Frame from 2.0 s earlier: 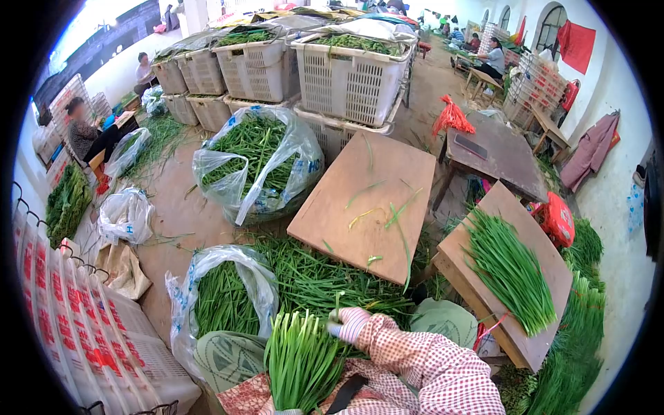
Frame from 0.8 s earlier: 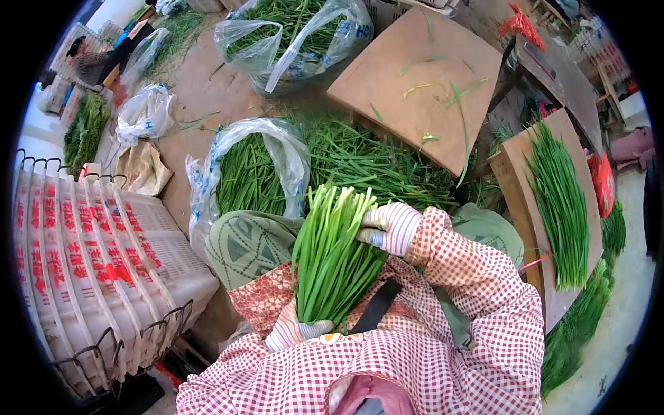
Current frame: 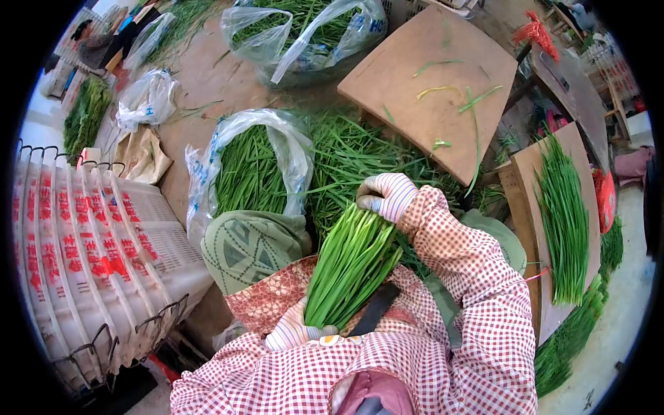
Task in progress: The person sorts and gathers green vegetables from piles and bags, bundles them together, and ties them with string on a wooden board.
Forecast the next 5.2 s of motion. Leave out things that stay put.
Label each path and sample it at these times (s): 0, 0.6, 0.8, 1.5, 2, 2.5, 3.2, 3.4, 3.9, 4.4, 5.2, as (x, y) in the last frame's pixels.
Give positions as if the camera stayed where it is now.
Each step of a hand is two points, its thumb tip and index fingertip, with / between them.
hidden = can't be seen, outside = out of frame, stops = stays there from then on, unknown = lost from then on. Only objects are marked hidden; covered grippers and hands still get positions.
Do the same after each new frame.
bunch of green chives: (349, 266) (350, 270) (330, 271) (343, 298) (388, 310) (389, 327) (441, 280) (468, 244) (482, 251) (524, 193) (378, 187)
left hand: (336, 331)/(330, 295) (337, 335)/(333, 300) (316, 342)/(322, 308) (324, 358)/(324, 324) (334, 330)/(352, 324) (333, 352)/(337, 254) (411, 100)/(404, 65) (456, 74)/(448, 50) (393, 211)/(396, 194) outside/(491, 305) (401, 249)/(419, 192)
right hand: (365, 204)/(362, 194) (355, 198)/(356, 192) (418, 196)/(420, 185) (433, 313)/(376, 221) (449, 322)/(429, 220) (446, 275)/(431, 239) (473, 259)/(478, 240) (486, 244)/(489, 228) (551, 218)/(549, 205) (593, 126)/(609, 107) (351, 380)/(339, 373)

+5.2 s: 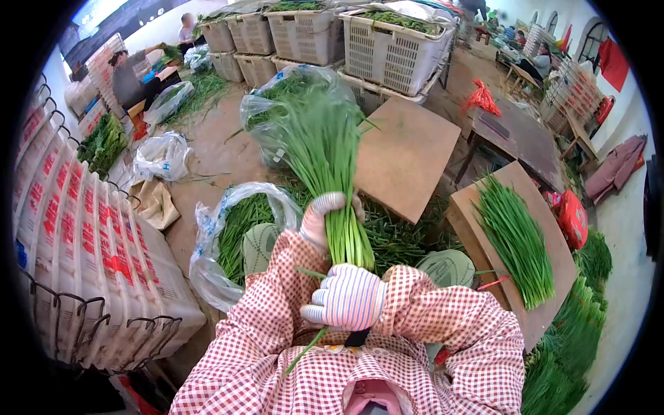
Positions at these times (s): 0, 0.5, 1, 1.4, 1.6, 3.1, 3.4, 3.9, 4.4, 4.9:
bunch of green chives: (330, 171) (321, 124) (409, 117) (382, 147) (375, 184) (239, 168) (302, 176) (336, 171) (406, 172) (399, 189)
left hand: (343, 203)/(353, 184) (346, 173)/(350, 159) (415, 152)/(419, 154) (392, 156)/(400, 151) (371, 171)/(385, 170) (235, 158)/(241, 141) (304, 173)/(316, 156) (364, 194)/(367, 183) (387, 196)/(377, 172) (446, 347)/(484, 329)
right hand: (324, 320)/(315, 309) (400, 266)/(395, 233) (407, 148)/(414, 128) (382, 146)/(388, 147) (377, 169)/(388, 167) (412, 286)/(419, 269) (390, 180)/(371, 183) (364, 246)/(372, 214) (398, 231)/(402, 220) (399, 255)/(405, 248)

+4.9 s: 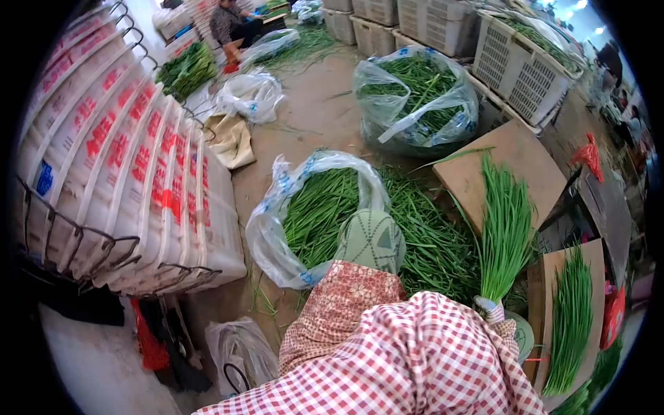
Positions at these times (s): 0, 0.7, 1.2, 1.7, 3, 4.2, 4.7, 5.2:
bunch of green chives: (504, 230) (499, 231) (499, 230) (504, 233) (545, 333) (585, 329) (582, 334) (578, 336)
right hand: (477, 299)/(483, 292) (471, 300)/(477, 295) (465, 301)/(474, 293) (482, 302)/(490, 291) (517, 395)/(544, 374) (554, 389)/(574, 375) (575, 410)/(582, 397) (581, 371)/(576, 365)

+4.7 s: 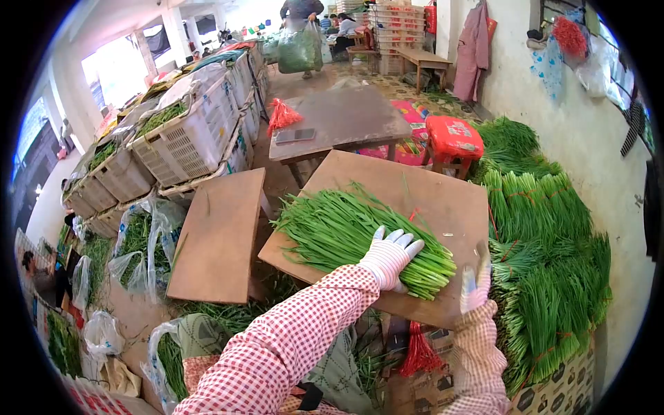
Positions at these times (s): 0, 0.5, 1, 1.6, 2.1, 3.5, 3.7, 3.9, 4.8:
bunch of green chives: (358, 239) (364, 241) (352, 235) (352, 229) (345, 234) (344, 233) (352, 240) (361, 246) (358, 243)
red tying string: (413, 216) (413, 216) (413, 216) (413, 216) (413, 216) (413, 216) (413, 216) (413, 216) (370, 309)
left hand: (402, 288)/(420, 242) (402, 285)/(415, 241) (400, 280)/(411, 239) (389, 271)/(415, 231) (387, 273)/(404, 235) (389, 276)/(407, 244) (386, 276)/(406, 241) stops
right hand: (464, 272)/(465, 244) (437, 230)/(438, 227) (404, 285)/(417, 232) (405, 281)/(418, 237) (406, 280)/(415, 238) (393, 256)/(394, 249) (401, 300)/(406, 293) (393, 321)/(398, 315) (373, 303)/(377, 294)

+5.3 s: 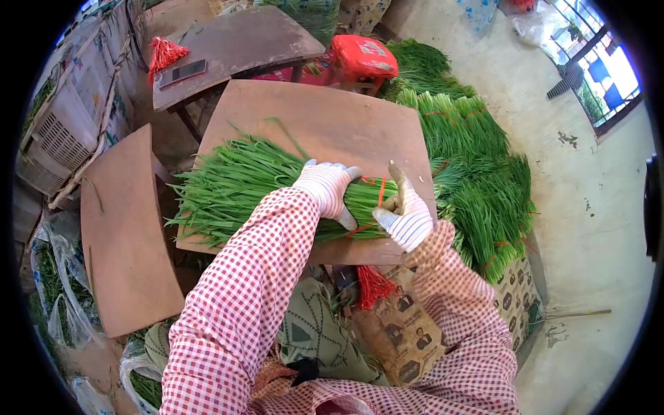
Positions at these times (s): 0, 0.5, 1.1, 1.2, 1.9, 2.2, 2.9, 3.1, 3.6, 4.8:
bunch of green chives: (290, 195) (278, 192) (274, 194) (276, 195) (293, 193) (284, 193) (273, 202) (285, 201) (294, 209) (434, 166)
red tying string: (380, 197) (367, 189) (361, 199) (358, 204) (357, 210) (360, 215) (367, 224) (377, 240) (363, 252) (320, 243)
left hand: (349, 228)/(354, 174) (347, 230)/(356, 175) (346, 230)/(355, 175) (346, 230)/(355, 175) (346, 226)/(360, 174) (346, 237)/(370, 188) (347, 251)/(368, 195) (348, 264)/(371, 203) (340, 261)/(362, 214) (322, 190)/(350, 191)
right hand: (376, 211)/(389, 173) (373, 205)/(373, 167) (362, 191)/(363, 180) (358, 184)/(362, 180) (365, 248)/(364, 240) (383, 181)/(372, 182) (401, 243)/(386, 245) (397, 196)/(390, 195) (357, 238)/(359, 196) (361, 269)/(354, 207)

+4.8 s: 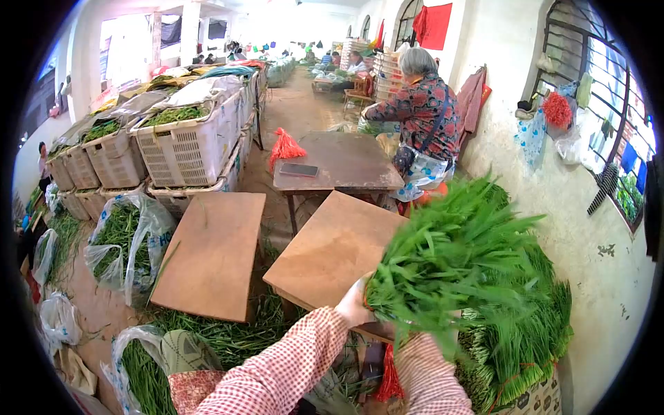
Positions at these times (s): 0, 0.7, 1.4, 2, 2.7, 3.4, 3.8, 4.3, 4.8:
bunch of green chives: (446, 265) (337, 283) (351, 290) (344, 285) (353, 285) (426, 406) (466, 397) (504, 354) (504, 354)
red tying string: (366, 296) (383, 288) (378, 303) (380, 307) (372, 320) outside outside (510, 382) (510, 382)
left hand: (376, 266)/(393, 273) (397, 332)/(415, 299) (286, 279)/(294, 254) (377, 305)/(397, 276) (376, 313)/(391, 279) (468, 401)/(488, 372) (380, 319)/(385, 302) (426, 354)/(450, 331) (424, 346)/(450, 329)
right hand: (386, 315)/(393, 284) (388, 315)/(394, 277) (378, 326)/(382, 331) (389, 307)/(378, 304) (368, 336)/(364, 333) outside/(457, 410) outside/(525, 404) (453, 401)/(455, 397) (385, 414)/outside

